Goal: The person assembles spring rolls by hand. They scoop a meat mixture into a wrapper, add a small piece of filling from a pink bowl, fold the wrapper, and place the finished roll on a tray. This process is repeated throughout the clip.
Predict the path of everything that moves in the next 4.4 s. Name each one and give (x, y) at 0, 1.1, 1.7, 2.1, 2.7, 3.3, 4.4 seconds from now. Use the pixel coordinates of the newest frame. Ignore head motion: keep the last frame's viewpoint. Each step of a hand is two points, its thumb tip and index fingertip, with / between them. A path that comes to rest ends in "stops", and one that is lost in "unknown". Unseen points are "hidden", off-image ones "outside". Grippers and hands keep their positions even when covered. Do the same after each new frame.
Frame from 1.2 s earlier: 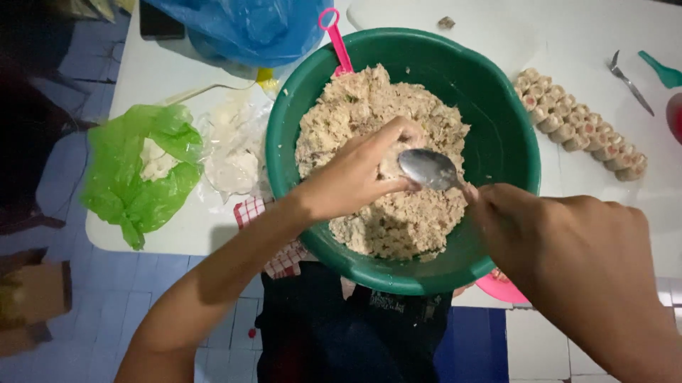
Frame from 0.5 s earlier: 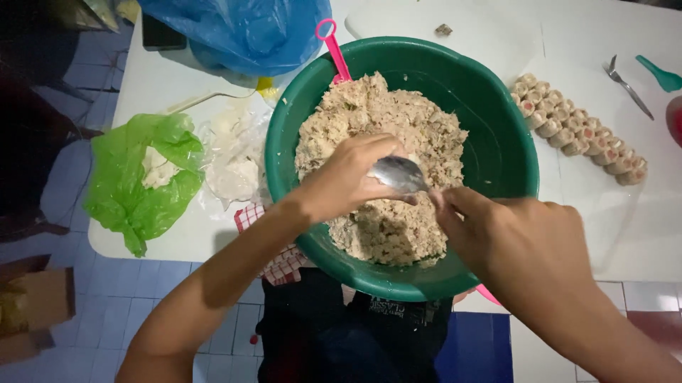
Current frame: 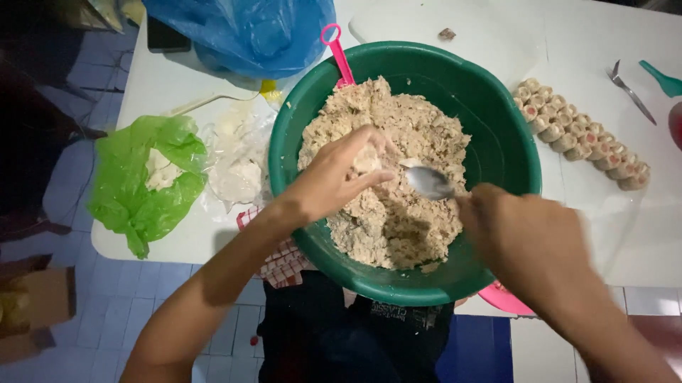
metal spoon: (445, 191) (393, 193) stops
meat-filled dumpling wrapper: (367, 160) (389, 220) (431, 268) (379, 223) (378, 232) (380, 236) (362, 191)
left hand: (389, 177)/(391, 154) (355, 163)/(435, 165) (466, 320)/(435, 286) (411, 255)/(408, 225) (405, 261)/(403, 230) (409, 268)/(395, 247) (383, 205)/(374, 196)
right hand: (460, 200)/(486, 226) (383, 237)/(382, 206) (580, 274)/(585, 255) (534, 244)/(538, 232) (518, 253)/(514, 240) (548, 258)/(546, 251) (555, 270)/(567, 256)

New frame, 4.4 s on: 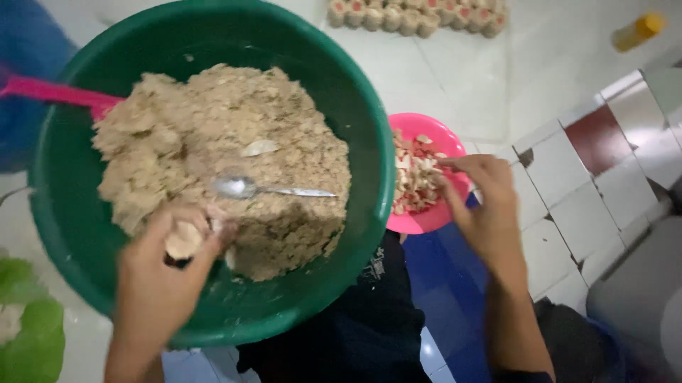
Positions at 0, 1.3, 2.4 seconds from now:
metal spoon: (264, 189) (208, 255) (234, 202)
meat-filled dumpling wrapper: (183, 240) outside (9, 248)
left hand: (224, 235)/(202, 236) outside (19, 216)/(20, 199)
right hand: (438, 183)/(442, 163) (241, 262)/(249, 273) (278, 236)/(258, 218)

